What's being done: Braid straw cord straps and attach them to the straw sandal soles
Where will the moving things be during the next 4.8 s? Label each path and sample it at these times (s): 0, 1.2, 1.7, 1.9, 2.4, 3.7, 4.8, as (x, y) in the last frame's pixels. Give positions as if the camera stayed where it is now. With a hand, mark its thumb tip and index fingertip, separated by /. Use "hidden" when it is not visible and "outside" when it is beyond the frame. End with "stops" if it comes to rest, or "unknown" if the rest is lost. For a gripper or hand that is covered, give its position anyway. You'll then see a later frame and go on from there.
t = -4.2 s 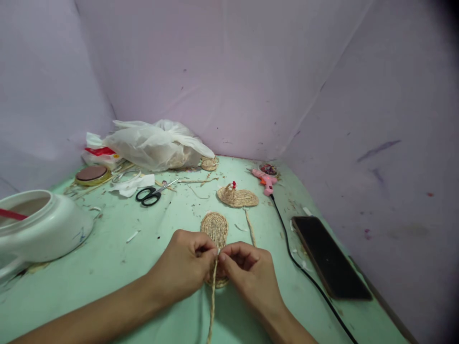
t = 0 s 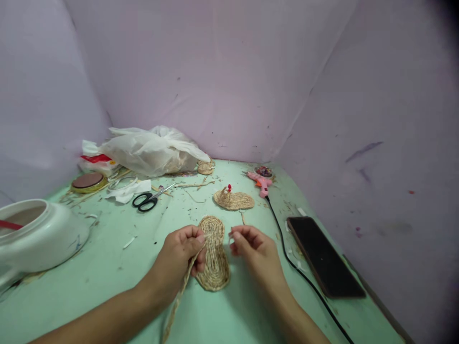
braided straw cord: (183, 286) (226, 292) (219, 271) (218, 269) (235, 300) (215, 256) (218, 254)
left hand: (211, 238)/(203, 247) (213, 241)/(206, 250) (214, 248)/(209, 256) (214, 247)/(210, 256) (215, 246)/(210, 257) (213, 255)/(212, 262) (208, 252)/(207, 258)
right hand: (231, 232)/(230, 237) (212, 251)/(214, 245) (217, 251)/(213, 248) (216, 252)/(212, 255) (217, 245)/(218, 252) (220, 255)/(213, 258) (220, 250)/(217, 261)

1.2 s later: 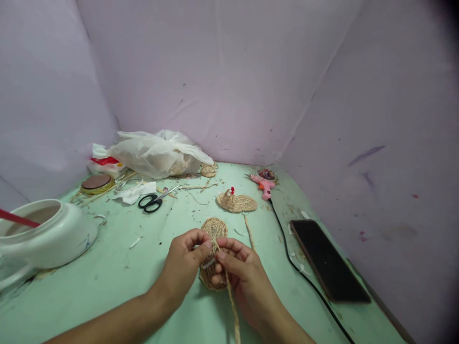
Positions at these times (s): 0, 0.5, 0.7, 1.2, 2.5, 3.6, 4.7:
braided straw cord: (230, 291) (223, 271) (222, 269) (238, 300) (219, 257) (222, 255) (230, 260)
left hand: (217, 242)/(210, 251) (218, 249)/(213, 257) (218, 248)/(214, 256) (219, 247)/(214, 258) (217, 255)/(216, 263) (213, 253)/(211, 258) (204, 228)/(199, 233)
right hand: (216, 251)/(218, 246) (221, 252)/(217, 249) (220, 252)/(216, 256) (221, 245)/(222, 253) (224, 256)/(217, 259) (224, 251)/(221, 262) (238, 228)/(217, 241)

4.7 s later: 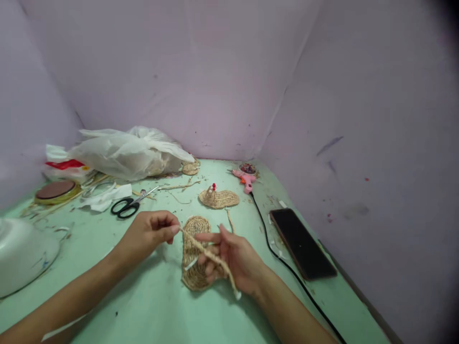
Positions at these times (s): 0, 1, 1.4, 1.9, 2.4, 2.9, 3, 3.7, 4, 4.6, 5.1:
braided straw cord: (212, 256) (206, 287) (175, 296) (182, 302) (184, 295) (178, 306) (175, 310) (171, 320) (171, 317) (176, 317) (181, 310)
small white tape strip: (238, 295) (207, 256) (196, 243) (201, 248) (201, 246) (198, 251) hidden hidden hidden hidden hidden
left hand: (183, 228)/(179, 234) (192, 252)/(182, 270) (198, 257)/(187, 266) (203, 264)/(197, 275) (199, 256)/(196, 253) (194, 252)/(198, 260) (193, 253)/(199, 261) (191, 255)/(197, 266) (192, 254)/(198, 265) (191, 256)/(196, 268) (192, 256)/(196, 269)
right hand: (219, 223)/(198, 239) (197, 254)/(190, 274) (198, 251)/(202, 257) (196, 253)/(199, 254) (201, 251)/(204, 257) (197, 255)/(193, 262) (197, 257)/(192, 261) (198, 259)/(185, 260) (199, 259)/(186, 259) (199, 259)/(185, 262) (199, 258)/(189, 264)

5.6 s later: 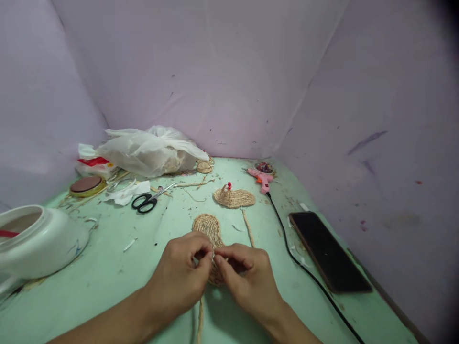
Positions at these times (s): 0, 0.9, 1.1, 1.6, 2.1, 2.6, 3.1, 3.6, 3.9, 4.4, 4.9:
braided straw cord: (201, 311) (198, 277) (206, 266) (181, 319) (185, 294) (184, 309) (194, 323) (193, 296) (195, 298) (230, 291) (237, 293)
small white tape strip: hidden (219, 248) (220, 247) (224, 253) (222, 266) (222, 260) (229, 255) (224, 216) stops
left hand: (209, 255)/(215, 265) (211, 246)/(207, 253) (213, 246)/(207, 255) (215, 268)/(214, 268) (217, 268)/(210, 270) (216, 261)/(211, 264) (221, 273)/(217, 275) (213, 243)/(208, 251) (214, 244)/(208, 250) (213, 244)/(208, 255) (218, 246)/(213, 253)
right hand: (218, 259)/(208, 261) (227, 253)/(224, 259) (229, 248)/(226, 255) (230, 246)/(227, 251) (235, 238)/(239, 246) (223, 243)/(228, 256) (240, 226)/(243, 244) (236, 230)/(240, 237) (200, 263)/(212, 255) (214, 247)/(213, 254) (220, 250)/(216, 262)

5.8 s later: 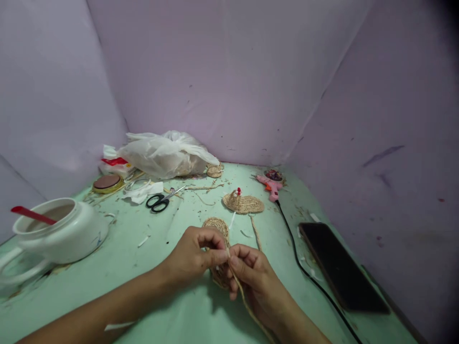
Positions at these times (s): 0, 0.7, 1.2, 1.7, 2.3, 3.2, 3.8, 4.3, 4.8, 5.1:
braided straw cord: (244, 298) (232, 283) (247, 253) (256, 235) stops
braided straw cord: (203, 187) (203, 187) (203, 187) (205, 187) (235, 238) (240, 309) (177, 298) (211, 258) (190, 281) (198, 330)
left hand: (230, 256)/(224, 264) (226, 247)/(221, 255) (199, 228)/(206, 232) (195, 184)/(197, 187) (231, 259)/(223, 268) (225, 260)/(220, 259) (211, 239)/(206, 251) (191, 224)/(190, 229) (178, 210)/(177, 213) (221, 303)/(214, 289)
right hand: (230, 258)/(230, 270) (228, 255)/(220, 270) unknown

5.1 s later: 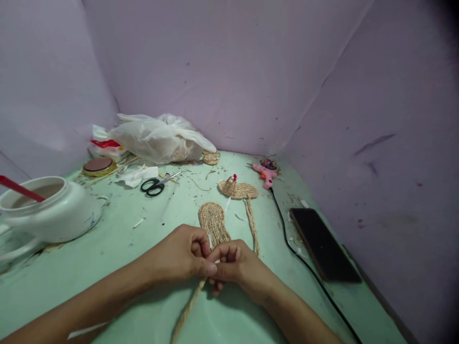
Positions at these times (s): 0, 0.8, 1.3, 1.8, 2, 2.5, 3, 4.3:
braided straw cord: (194, 298) (198, 288) (198, 286) (198, 283) (198, 287) (191, 297) (194, 299) (196, 280)
left hand: (216, 275)/(209, 263) (220, 247)/(212, 241) (218, 245)/(210, 241) (213, 242)/(210, 237) (208, 244)/(212, 251) (209, 246)/(213, 255) (207, 249)/(212, 258) (215, 235)/(211, 245)
right hand: (205, 273)/(207, 272) (212, 240)/(215, 247) (215, 240)/(216, 248) (216, 244)/(216, 247) (213, 248)/(212, 250) (214, 249)/(209, 254) (215, 251)/(204, 253) (231, 242)/(228, 249)

